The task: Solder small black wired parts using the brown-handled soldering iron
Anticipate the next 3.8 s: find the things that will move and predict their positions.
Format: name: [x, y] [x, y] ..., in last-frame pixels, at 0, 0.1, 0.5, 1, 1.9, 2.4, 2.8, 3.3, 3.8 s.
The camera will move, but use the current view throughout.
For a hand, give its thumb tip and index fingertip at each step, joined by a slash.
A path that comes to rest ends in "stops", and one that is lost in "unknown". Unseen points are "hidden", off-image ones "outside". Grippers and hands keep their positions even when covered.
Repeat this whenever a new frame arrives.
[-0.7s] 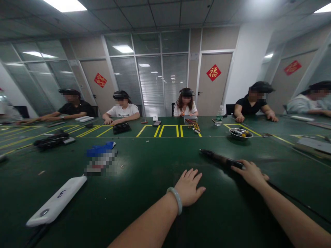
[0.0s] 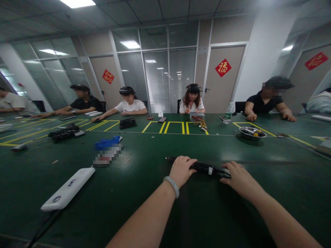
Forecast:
left hand: [196, 171]/[197, 160] [196, 170]/[197, 161] [195, 172]/[196, 163] [202, 175]/[202, 169] [209, 178]/[213, 166] [211, 174]/[216, 171] stops
right hand: [222, 179]/[222, 168] [228, 180]/[227, 173] [227, 181]/[225, 174] [238, 194]/[237, 191] [224, 176]/[222, 176] [223, 175]/[222, 176] [221, 174]/[219, 173] stops

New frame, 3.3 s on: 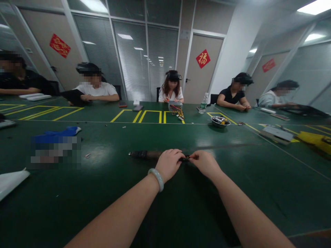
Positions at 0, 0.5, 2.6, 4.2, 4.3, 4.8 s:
brown and black corded soldering iron: [155, 156] [155, 156] hidden [230, 153] stops
left hand: [181, 162]/[185, 158] [181, 161]/[185, 158] [180, 174]/[179, 170] unknown

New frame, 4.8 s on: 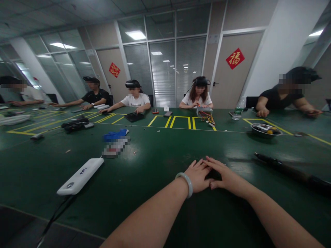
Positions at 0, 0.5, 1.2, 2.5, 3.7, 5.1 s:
brown and black corded soldering iron: [293, 172] [292, 172] [241, 153] [184, 159] [183, 158] [179, 157]
left hand: [215, 181]/[214, 166] [216, 181]/[215, 167] [217, 179]/[215, 166] [190, 163]/[191, 157] [207, 166]/[208, 164] [206, 165]/[207, 164]
right hand: [211, 182]/[206, 160] [318, 181]/outside [252, 163]/[259, 159] [236, 169]/[230, 168] [216, 166]/[216, 166] [212, 164]/[209, 164]

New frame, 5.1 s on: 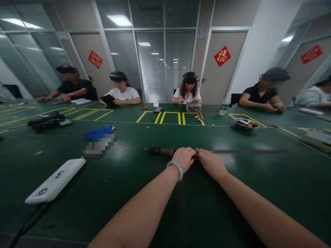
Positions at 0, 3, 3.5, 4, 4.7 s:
brown and black corded soldering iron: [168, 152] [277, 165] stops
left hand: [194, 158]/[195, 157] [202, 179]/[204, 171] [202, 179]/[203, 172] [203, 178]/[202, 173] [206, 174]/[202, 174]
right hand: [200, 157]/[198, 157] [191, 173]/[185, 158] [195, 174]/[186, 157] [194, 172]/[187, 157] [291, 175]/[301, 163]

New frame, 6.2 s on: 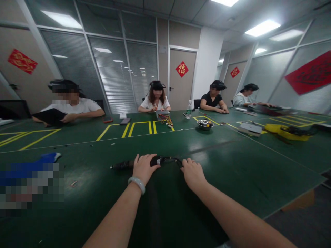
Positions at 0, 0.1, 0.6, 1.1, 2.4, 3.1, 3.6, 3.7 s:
brown and black corded soldering iron: [136, 164] [136, 164] [132, 171] [134, 171] [133, 171] [138, 172] hidden hidden
left hand: [159, 165]/[157, 155] [159, 166]/[157, 156] [163, 171]/[162, 163] [164, 168]/[163, 165] [163, 169]/[163, 167] [162, 174]/[165, 159] stops
right hand: [183, 168]/[184, 165] [184, 166]/[184, 165] [176, 166]/[174, 166] [171, 161]/[171, 161] [169, 166]/[168, 167] [175, 165]/[174, 165] unknown

